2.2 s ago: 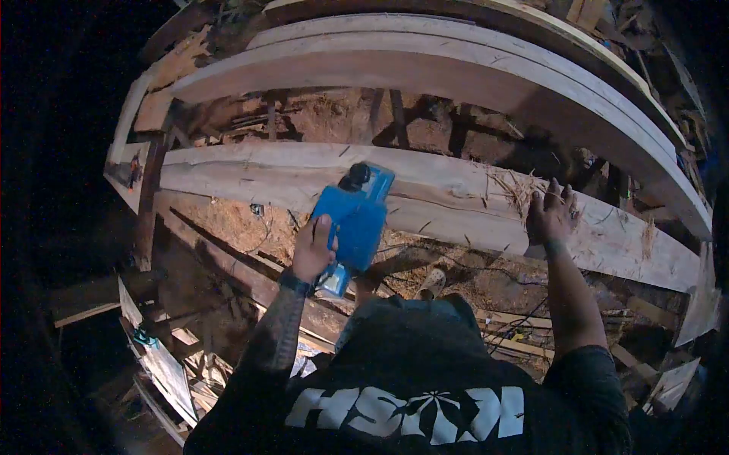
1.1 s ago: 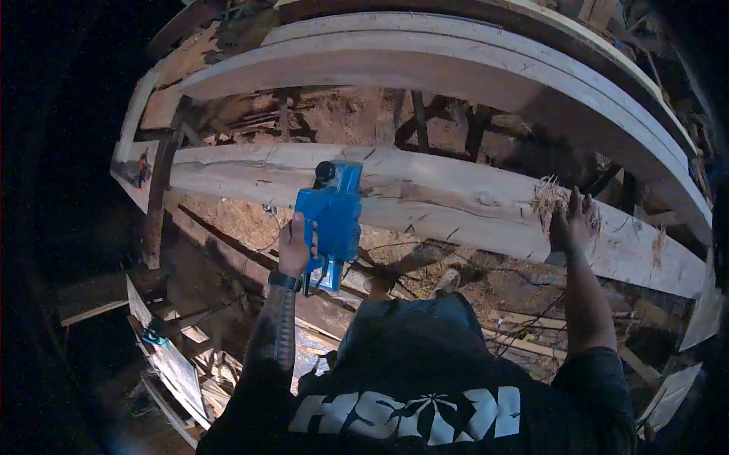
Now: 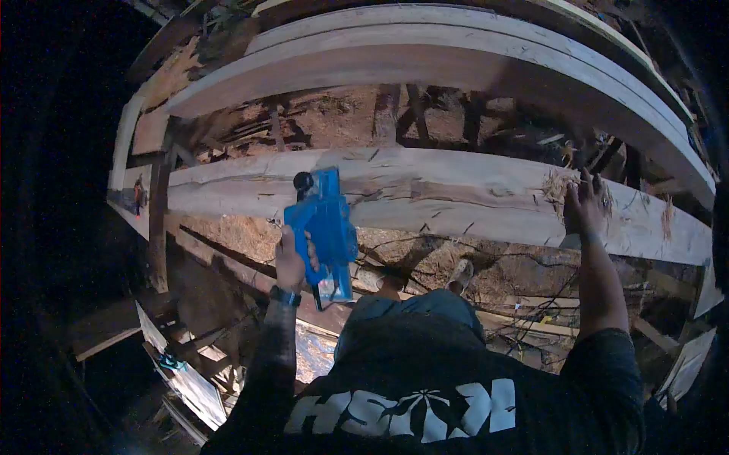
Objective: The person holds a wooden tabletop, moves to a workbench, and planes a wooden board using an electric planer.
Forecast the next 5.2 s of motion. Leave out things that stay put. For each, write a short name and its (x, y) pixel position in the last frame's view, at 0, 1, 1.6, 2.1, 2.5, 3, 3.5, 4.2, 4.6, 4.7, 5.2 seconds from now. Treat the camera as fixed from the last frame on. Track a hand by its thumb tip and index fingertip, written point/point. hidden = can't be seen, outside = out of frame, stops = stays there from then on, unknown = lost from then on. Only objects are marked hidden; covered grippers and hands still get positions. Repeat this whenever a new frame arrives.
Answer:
blue electric planer: (322, 232) (361, 207) (414, 214) (465, 211) (495, 218) (523, 223) (537, 226) (561, 224) (560, 250) (567, 232) (533, 240)
left hand: (280, 221)/(306, 234) (331, 187)/(348, 207) (391, 193)/(403, 214) (450, 189)/(456, 212) (484, 194)/(487, 217) (514, 198)/(513, 222) (532, 211)/(530, 231) (555, 202)/(552, 222) (554, 233)/(547, 249) (563, 209)/(555, 228) (523, 220)/(517, 237)
right hand: (573, 187)/(587, 169) (570, 187)/(585, 169) (573, 187)/(587, 170) (569, 187)/(585, 169) (571, 187)/(585, 169) (619, 199)/(636, 190) (619, 197)/(634, 188) (618, 235)/(627, 203) stops

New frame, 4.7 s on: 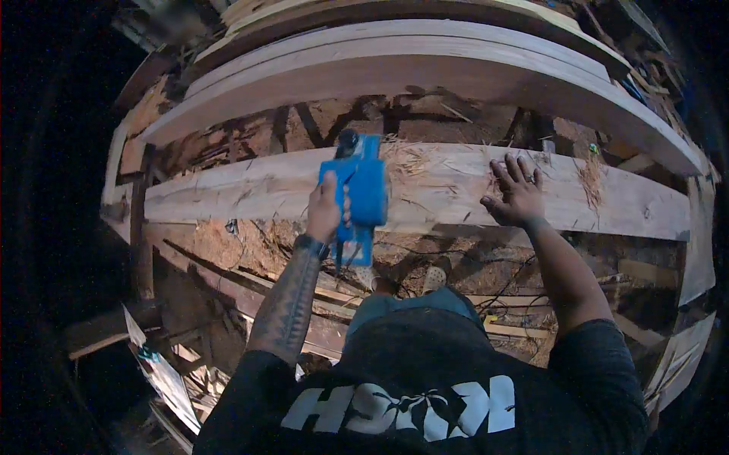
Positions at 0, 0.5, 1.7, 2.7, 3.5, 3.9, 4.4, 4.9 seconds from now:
blue electric planer: (354, 196) (322, 207) (351, 193) (398, 196) (405, 222) (427, 193) (322, 220) (292, 228)
left hand: (329, 173)/(345, 195) (292, 189)/(309, 207) (329, 168)/(343, 190) (387, 168)/(396, 188) (402, 205)/(407, 220) (427, 169)/(428, 193) (295, 212)/(311, 225) (267, 218)/(283, 230)

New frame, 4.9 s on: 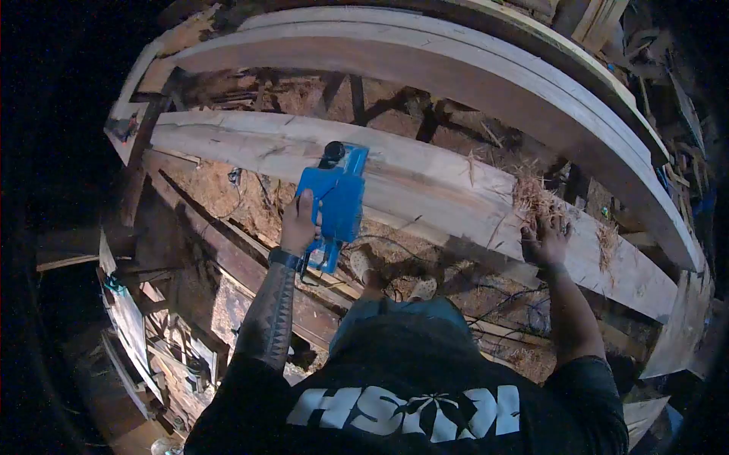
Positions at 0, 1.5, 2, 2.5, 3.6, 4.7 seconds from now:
blue electric planer: (333, 204) (288, 152) (294, 150) (306, 158) (330, 167) (357, 198)
left hand: (310, 186)/(320, 203) (271, 132)/(279, 151) (276, 128)/(286, 150) (286, 136)/(297, 158) (315, 147)/(325, 170) (341, 184)/(349, 203)
right hand: (527, 230)/(543, 212) (513, 219)/(526, 206) (516, 222)/(534, 213) (515, 218)/(523, 209) (512, 200)/(536, 212) (510, 200)/(541, 203)

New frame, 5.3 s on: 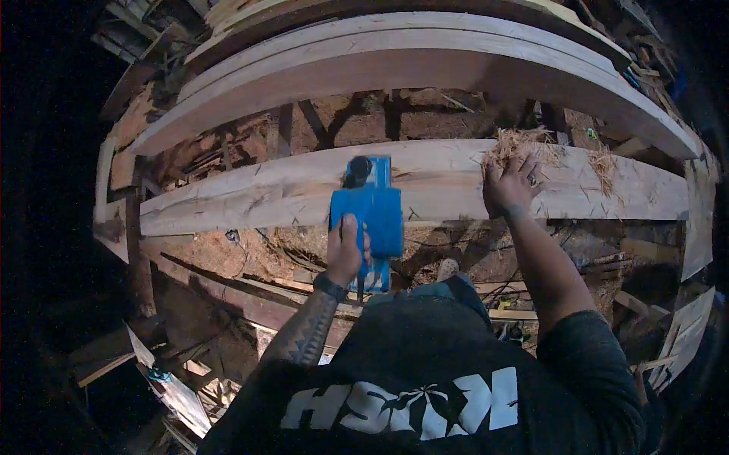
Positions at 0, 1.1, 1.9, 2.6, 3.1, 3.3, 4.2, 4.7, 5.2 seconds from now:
blue electric planer: (367, 223) (393, 231) (401, 208) (400, 190) stops
left hand: (349, 209)/(364, 225) (379, 218)/(391, 235) (387, 189)/(397, 209) (390, 168)/(398, 186) (389, 167)/(398, 184) (388, 169)/(399, 181) (366, 314)/(363, 321) (361, 306)/(360, 313) (320, 307)/(320, 305)
right hand: (493, 164)/(518, 156) (538, 169)/(548, 183) (537, 169)/(543, 192) (536, 171)/(547, 173) (535, 173)/(547, 180) (535, 169)/(544, 173) (509, 253)/(513, 242) (502, 246)/(508, 226) (480, 206)/(490, 175)

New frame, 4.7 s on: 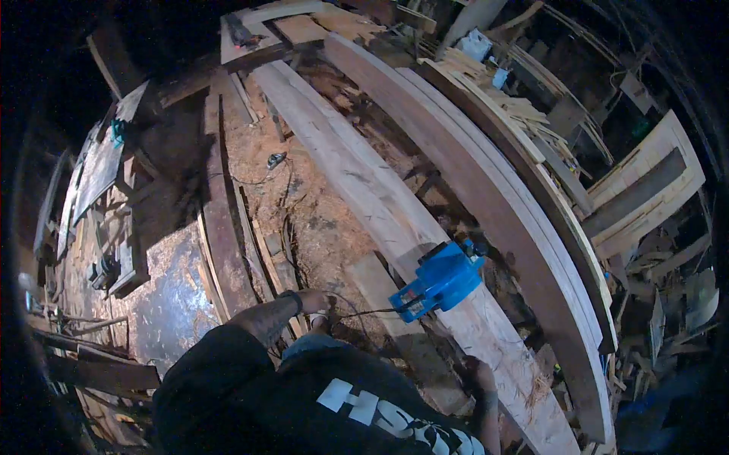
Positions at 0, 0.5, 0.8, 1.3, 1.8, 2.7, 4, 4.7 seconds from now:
left hand: (331, 307)/(319, 310) (292, 274)/(289, 273) (300, 182)/(307, 186) (325, 148)/(327, 161) (322, 165)/(311, 166) (312, 145)/(308, 142) (430, 171)/(436, 167) (412, 163)/(404, 168)
right hand: (456, 367)/(466, 361) (464, 335)/(485, 326) (471, 313)/(491, 318) (477, 314)/(496, 321) (476, 317)/(495, 323) (470, 340)/(491, 339) (435, 195)/(441, 194) (370, 153)/(376, 155)

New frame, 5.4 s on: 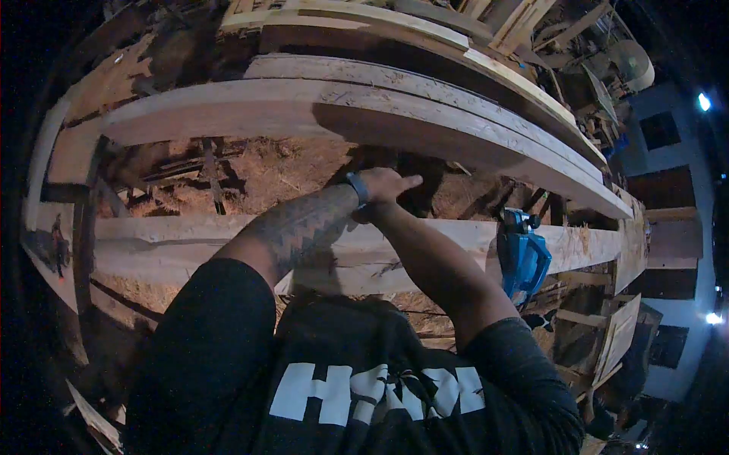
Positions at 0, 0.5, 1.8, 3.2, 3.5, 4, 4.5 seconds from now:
blue electric planer: (522, 257) (522, 257) (522, 257) (522, 257) (521, 256) (510, 277) (490, 290)
left hand: (416, 184)/(400, 194) (455, 211)/(430, 216) (246, 203)/(241, 203) (262, 179)/(258, 171) (302, 198)/(288, 180) (333, 201)/(316, 191) (334, 201)/(315, 190)
right hand: (351, 214)/(345, 204) (370, 200)/(367, 193) (440, 263)/(457, 238) (491, 255)/(507, 241) (537, 263)/(534, 264) (530, 274)/(519, 273) (506, 292)/(497, 292)

